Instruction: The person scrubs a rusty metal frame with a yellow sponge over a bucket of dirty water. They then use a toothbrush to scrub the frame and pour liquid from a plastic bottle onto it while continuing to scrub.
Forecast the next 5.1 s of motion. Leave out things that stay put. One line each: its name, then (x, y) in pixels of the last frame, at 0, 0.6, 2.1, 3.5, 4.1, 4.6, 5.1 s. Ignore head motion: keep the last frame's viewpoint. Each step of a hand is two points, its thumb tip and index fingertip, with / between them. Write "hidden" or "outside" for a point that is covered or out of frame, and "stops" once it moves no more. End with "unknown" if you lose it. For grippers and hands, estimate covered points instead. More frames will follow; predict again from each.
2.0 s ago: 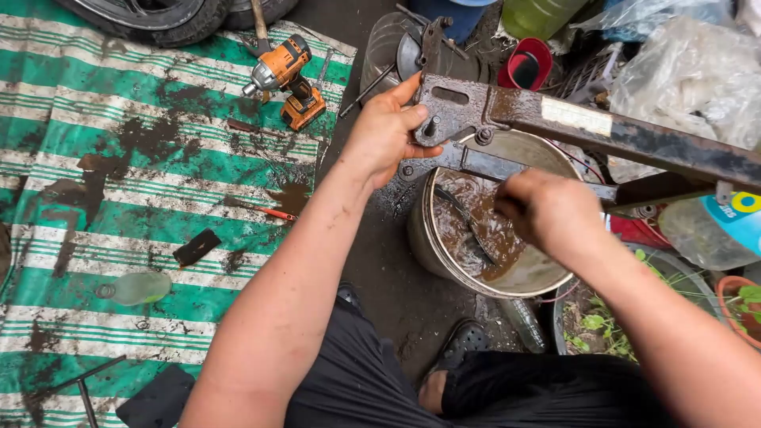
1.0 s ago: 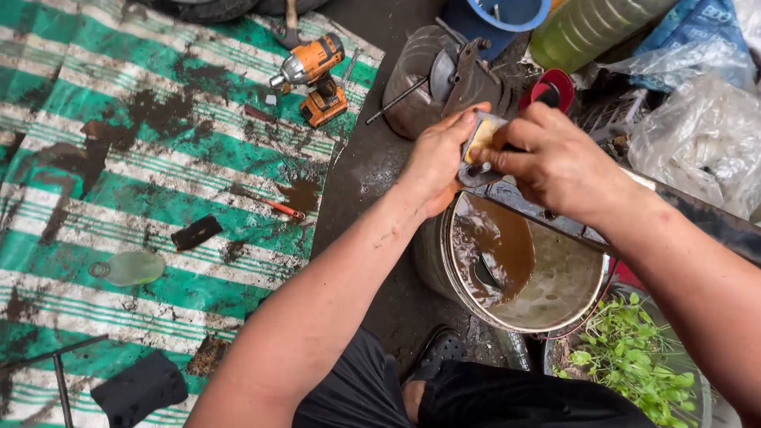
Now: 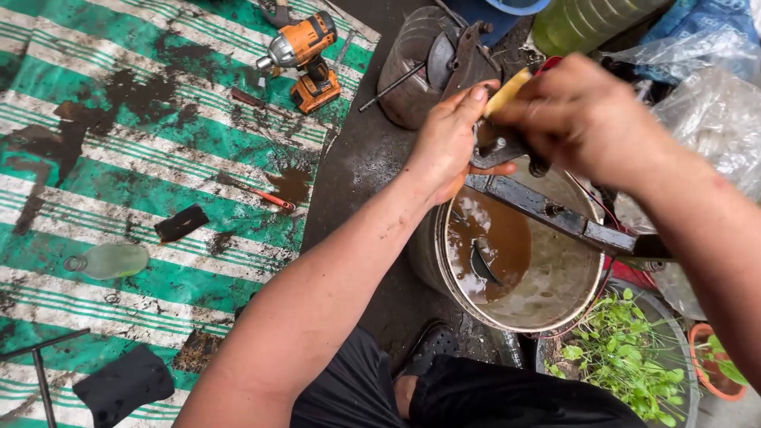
rusty metal swingarm frame: (571, 222) (572, 224) (570, 226) (574, 230) (574, 234) stops
yellow and black scrubbing sponge: (507, 93) (509, 64) (490, 106) (500, 97) (519, 67) (506, 90) (504, 101)
left hand: (481, 87)/(505, 82) (484, 88)/(513, 98) (484, 83)/(508, 83) (488, 77)/(513, 94) (493, 81)/(520, 98) (495, 78)/(522, 92) (497, 79)/(515, 101)
right hand: (536, 130)/(500, 114) (526, 97)/(497, 96) (531, 134)/(484, 138) (531, 119)/(489, 122) (546, 100)/(511, 97) (547, 113)/(500, 119) (539, 132)/(497, 131)

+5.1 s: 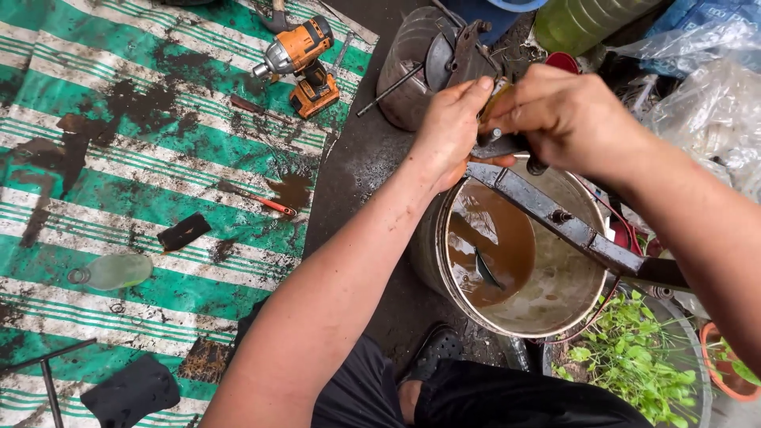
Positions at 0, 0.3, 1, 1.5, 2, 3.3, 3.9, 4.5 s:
rusty metal swingarm frame: (575, 232) (573, 231) (574, 232) (575, 230) (580, 236) (636, 159) (589, 249) (583, 232)
yellow and black scrubbing sponge: (496, 99) (493, 101) (513, 68) (509, 84) (498, 103) (475, 234) (523, 100) (510, 83)
left hand: (488, 76)/(508, 98) (486, 78)/(506, 99) (487, 71)/(499, 95) (488, 74)/(498, 111) (490, 82)/(499, 115) (477, 65)/(484, 61) (496, 62)/(497, 67) (486, 64)/(493, 79)
right hand: (532, 129)/(489, 129) (526, 113)/(490, 123) (548, 87)/(509, 87) (546, 95)/(509, 104) (539, 116)/(503, 118) (486, 236)/(468, 226) (548, 105)/(520, 80) (538, 132)/(503, 115)

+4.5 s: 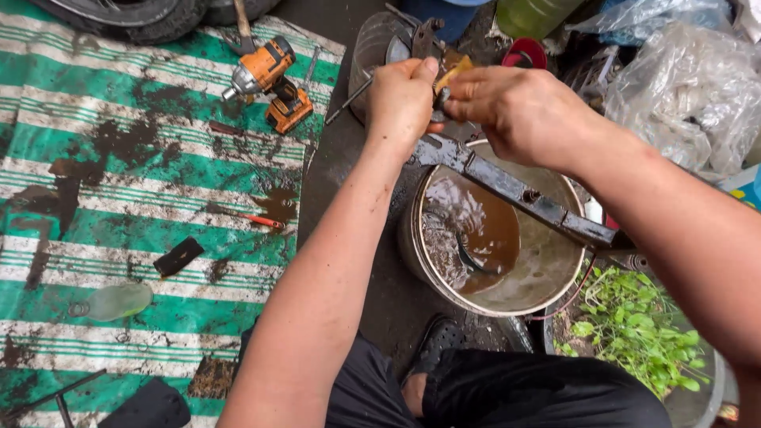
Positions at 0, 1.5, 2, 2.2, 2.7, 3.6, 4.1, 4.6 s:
yellow and black scrubbing sponge: (453, 75) (464, 110) (517, 89) (516, 89) (469, 106) (465, 48) (467, 39) (469, 37)
left hand: (430, 60)/(441, 74) (448, 73)/(442, 63) (455, 86)/(440, 72) (448, 73)/(437, 70) (444, 157)/(441, 59) (463, 135)/(442, 62) (462, 128)/(450, 86) (461, 123)/(446, 90)
right hand: (487, 118)/(451, 107) (483, 116)/(466, 87) (548, 108)/(519, 86) (545, 115)/(517, 81) (495, 141)/(467, 114) (487, 79)/(456, 71) (485, 75)/(456, 68) (496, 71)/(462, 63)

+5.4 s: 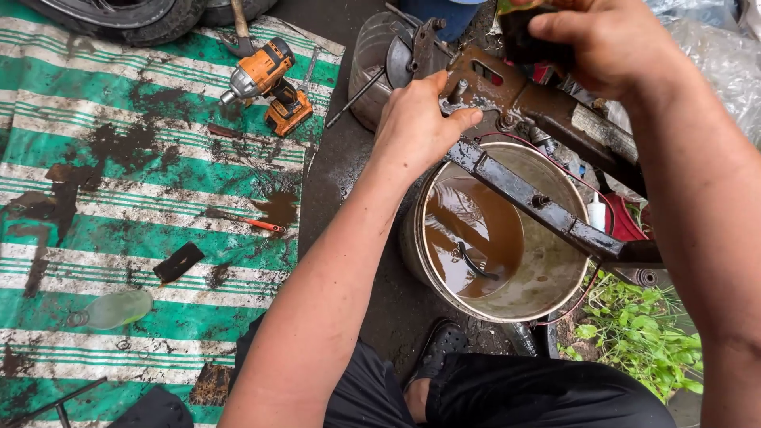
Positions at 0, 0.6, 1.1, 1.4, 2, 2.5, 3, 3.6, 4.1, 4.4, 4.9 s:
yellow and black scrubbing sponge: (529, 36) (540, 38) (541, 12) (494, 58) (483, 48) (473, 53) (486, 51) (477, 58) (484, 56) (489, 80) (487, 87)
left hand: (472, 119)/(439, 77) (474, 120)/(441, 78) (474, 121)/(440, 79) (474, 123)/(441, 44) (470, 128)/(449, 57) (466, 129)/(442, 59) (472, 130)/(447, 58) (470, 129)/(450, 60) (471, 127)/(449, 57) (471, 129)/(453, 60) (472, 127)/(443, 57)
right hand: (543, 31)/(523, 6) (562, 39)/(584, 19) (527, 60)/(540, 47) (527, 112)/(496, 104) (494, 106)/(475, 101) (483, 112)/(469, 110) (497, 93)/(503, 81) (498, 88)/(496, 76) (484, 95)/(498, 86) (484, 62)/(493, 22) (472, 96)/(481, 85)

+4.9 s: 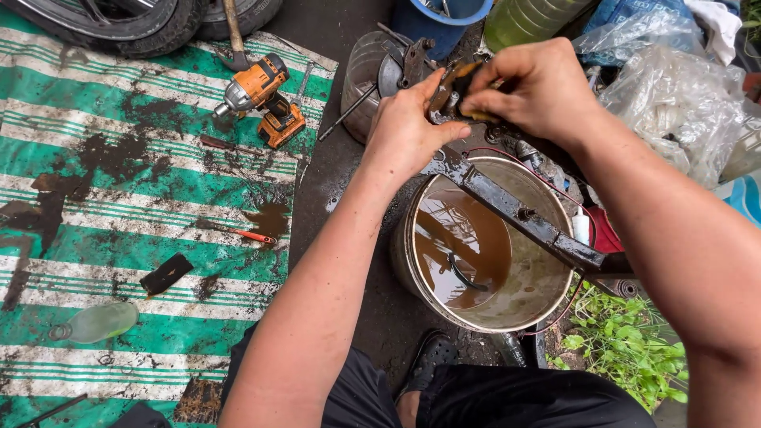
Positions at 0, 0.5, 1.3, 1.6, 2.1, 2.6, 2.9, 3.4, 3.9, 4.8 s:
yellow and black scrubbing sponge: (480, 97) (484, 97) (509, 108) (476, 107) (460, 111) (465, 79) (466, 66) (518, 100) (521, 102) (508, 101)
right hand: (466, 106)/(475, 95) (490, 76)/(501, 81) (526, 132)/(507, 109) (512, 123)/(477, 96) (486, 130)/(460, 115) (491, 111)/(458, 89) (472, 96)/(469, 89) (564, 90)/(514, 84) (551, 97)/(520, 99) (531, 98)/(504, 95)

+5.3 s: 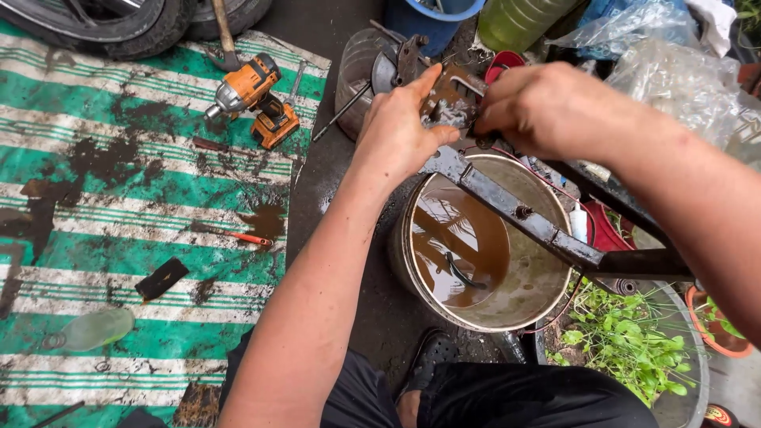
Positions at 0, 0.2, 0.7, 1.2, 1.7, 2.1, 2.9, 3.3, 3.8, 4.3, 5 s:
yellow and black scrubbing sponge: (483, 128) (487, 124) (497, 110) (498, 104) (503, 97) (482, 130) (486, 125) (494, 109) (462, 123) (451, 105) (528, 120)
left hand: (449, 138)/(435, 67) (448, 137)/(436, 67) (450, 138)/(435, 67) (446, 139)/(434, 72) (447, 137)/(433, 68) (444, 139)/(431, 70) (445, 137)/(431, 69) (446, 140)/(434, 68) (432, 140)/(433, 69) (435, 126)/(435, 69) (432, 122)/(432, 68)
right hand: (512, 127)/(484, 131) (512, 115)/(484, 121) (521, 100)/(490, 102) (530, 95)/(500, 99) (538, 88)/(503, 92) (495, 129)/(473, 125) (508, 119)/(483, 119) (522, 97)/(492, 96) (488, 127)/(461, 127) (472, 101)/(459, 101) (578, 117)/(527, 120)

